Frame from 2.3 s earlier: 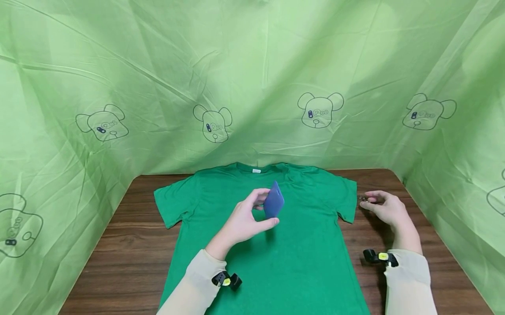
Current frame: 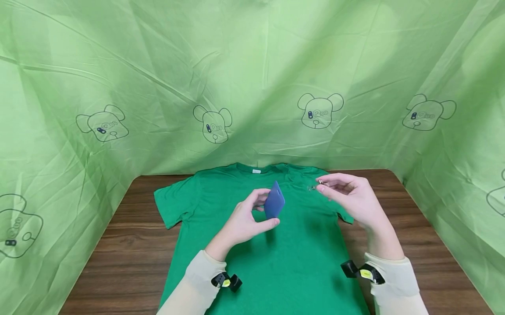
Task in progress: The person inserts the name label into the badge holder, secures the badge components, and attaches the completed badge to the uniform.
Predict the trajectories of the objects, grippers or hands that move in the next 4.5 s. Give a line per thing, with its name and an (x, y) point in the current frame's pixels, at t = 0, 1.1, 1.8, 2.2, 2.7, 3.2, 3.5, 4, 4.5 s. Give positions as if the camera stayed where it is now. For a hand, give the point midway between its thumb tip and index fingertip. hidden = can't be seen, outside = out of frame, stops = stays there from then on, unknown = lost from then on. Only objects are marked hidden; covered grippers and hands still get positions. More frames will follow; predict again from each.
small metal badge clip with pin: (317, 185) (309, 192) (300, 193) (301, 193) (302, 193) (303, 192) stops
right hand: (320, 186) (310, 193) (302, 193) (302, 192) (302, 190) (304, 189) (304, 189) (301, 191) (294, 195)

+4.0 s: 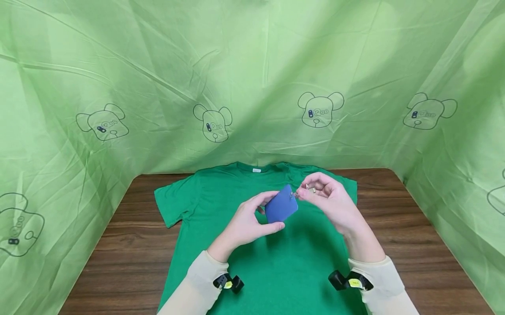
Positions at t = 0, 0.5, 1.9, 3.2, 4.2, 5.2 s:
blue badge holder: (281, 205) (280, 207) (286, 212) (287, 213) (290, 215) (283, 222)
small metal badge clip with pin: (305, 189) (303, 188) (294, 182) (293, 183) (292, 185) (293, 194)
right hand: (301, 191) (294, 194) (295, 188) (295, 188) (294, 192) (290, 196)

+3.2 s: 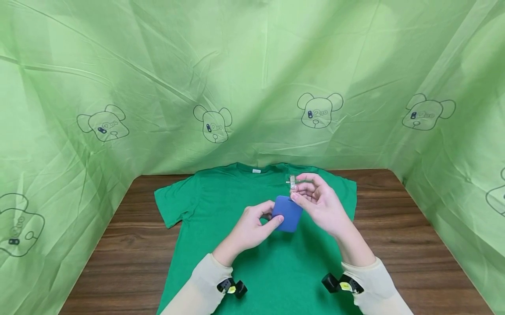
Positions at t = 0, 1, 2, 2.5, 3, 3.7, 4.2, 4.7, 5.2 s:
blue badge holder: (286, 214) (289, 215) (283, 222) (283, 217) (281, 222) (278, 219) stops
small metal badge clip with pin: (293, 183) (292, 185) (293, 194) (287, 196) (280, 204) (276, 202) stops
left hand: (283, 216) (282, 216) (283, 209) (277, 206) (275, 205) stops
right hand: (294, 189) (294, 192) (290, 196) (287, 199) (280, 206) (283, 203) stops

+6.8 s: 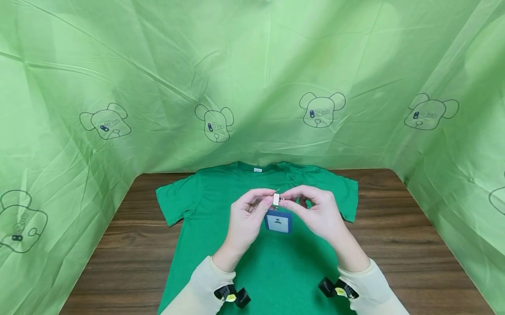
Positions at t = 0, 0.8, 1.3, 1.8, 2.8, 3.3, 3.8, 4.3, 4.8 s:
blue badge holder: (279, 222) (284, 221) (283, 222) (277, 222) (271, 226) (271, 221) (275, 213) (279, 206) (278, 203)
small metal badge clip with pin: (276, 199) (275, 198) (276, 197) (276, 197) (268, 197) (268, 192) (279, 183) (282, 178) (281, 177)
left hand: (273, 197) (276, 198) (276, 201) (278, 200) (270, 199) (268, 193) (279, 183) (284, 178) (283, 177)
right hand: (281, 202) (282, 204) (282, 202) (280, 202) (288, 196) (299, 187) (300, 179) (294, 182) (292, 184)

